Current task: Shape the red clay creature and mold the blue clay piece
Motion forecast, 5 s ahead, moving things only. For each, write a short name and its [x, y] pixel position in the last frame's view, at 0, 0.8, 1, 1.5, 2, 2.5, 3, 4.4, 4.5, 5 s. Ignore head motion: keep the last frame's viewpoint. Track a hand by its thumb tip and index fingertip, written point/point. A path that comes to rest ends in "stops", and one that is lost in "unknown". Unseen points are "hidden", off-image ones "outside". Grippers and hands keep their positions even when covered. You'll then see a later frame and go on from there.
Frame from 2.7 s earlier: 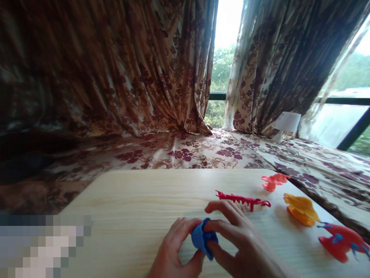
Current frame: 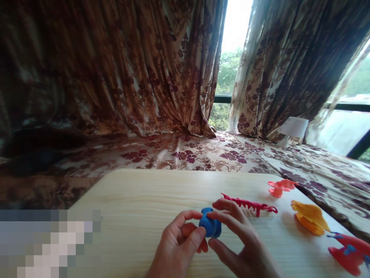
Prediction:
blue clay piece: [210, 224] [214, 236] [215, 237] [215, 238] [214, 239] [214, 233] [214, 235] [215, 233] [215, 235] [208, 245]
left hand: [206, 225]/[205, 218] [204, 225]/[209, 227] [206, 226]/[209, 231] [207, 227]/[208, 233] [208, 227]/[206, 236] [203, 222]/[210, 227] [205, 224]/[209, 230] [210, 245]/[215, 220] [210, 246]/[215, 221] [216, 248]/[217, 230]
right hand: [214, 236]/[208, 217] [212, 241]/[203, 222] [211, 241]/[201, 223] [210, 245]/[200, 225] [210, 247]/[199, 227] [214, 238]/[206, 222] [214, 240]/[205, 223] [217, 237]/[210, 223] [218, 237]/[211, 224] [225, 240]/[212, 228]

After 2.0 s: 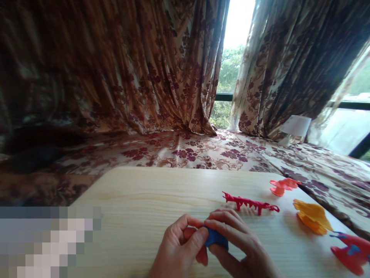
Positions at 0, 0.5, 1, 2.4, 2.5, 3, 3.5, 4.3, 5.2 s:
blue clay piece: [216, 238] [216, 232] [216, 233] [217, 232] [217, 234] [210, 243] [212, 252] [216, 262] [213, 257]
left hand: [210, 226]/[207, 234] [205, 221]/[211, 225] [207, 223]/[211, 228] [211, 243]/[217, 219] [212, 245]/[216, 220] [218, 247]/[218, 228] [223, 257]/[225, 244] outside/[229, 262] [223, 265]/[230, 248]
right hand: [212, 245]/[201, 226] [216, 237]/[208, 221] [216, 238]/[207, 222] [218, 236]/[212, 222] [220, 236]/[213, 222] [227, 239]/[214, 226] [232, 248]/[213, 236] [236, 252]/[218, 245] [237, 257]/[217, 257]

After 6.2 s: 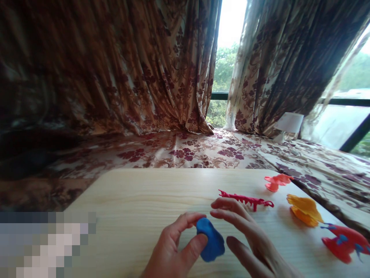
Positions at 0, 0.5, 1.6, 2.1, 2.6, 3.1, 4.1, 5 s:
blue clay piece: [210, 239] [201, 232] [210, 230] [206, 230] [207, 231] [207, 227] [207, 231] [204, 231]
left hand: [205, 234]/[206, 218] [200, 218]/[205, 220] [205, 249]/[206, 221] [203, 243]/[205, 226] [203, 245]/[206, 226] [203, 249]/[206, 225] [205, 244]/[207, 226] [195, 239]/[201, 216]
right hand: [230, 237]/[215, 214] [221, 245]/[210, 214] [213, 230]/[207, 232] [208, 233]/[204, 237] [208, 232]/[205, 238] [209, 229]/[205, 234] [210, 230]/[204, 225] [205, 232]/[199, 232]

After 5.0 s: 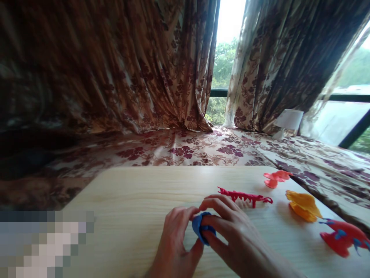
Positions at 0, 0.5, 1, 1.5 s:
blue clay piece: [202, 228] [212, 237] [216, 251] [217, 253]
left hand: [193, 236]/[200, 213] [208, 251]/[216, 230] [216, 264]/[222, 246] [216, 270]/[218, 235]
right hand: [203, 229]/[197, 229] [215, 215]/[210, 215] [210, 226]/[212, 234] [208, 227]/[210, 237]

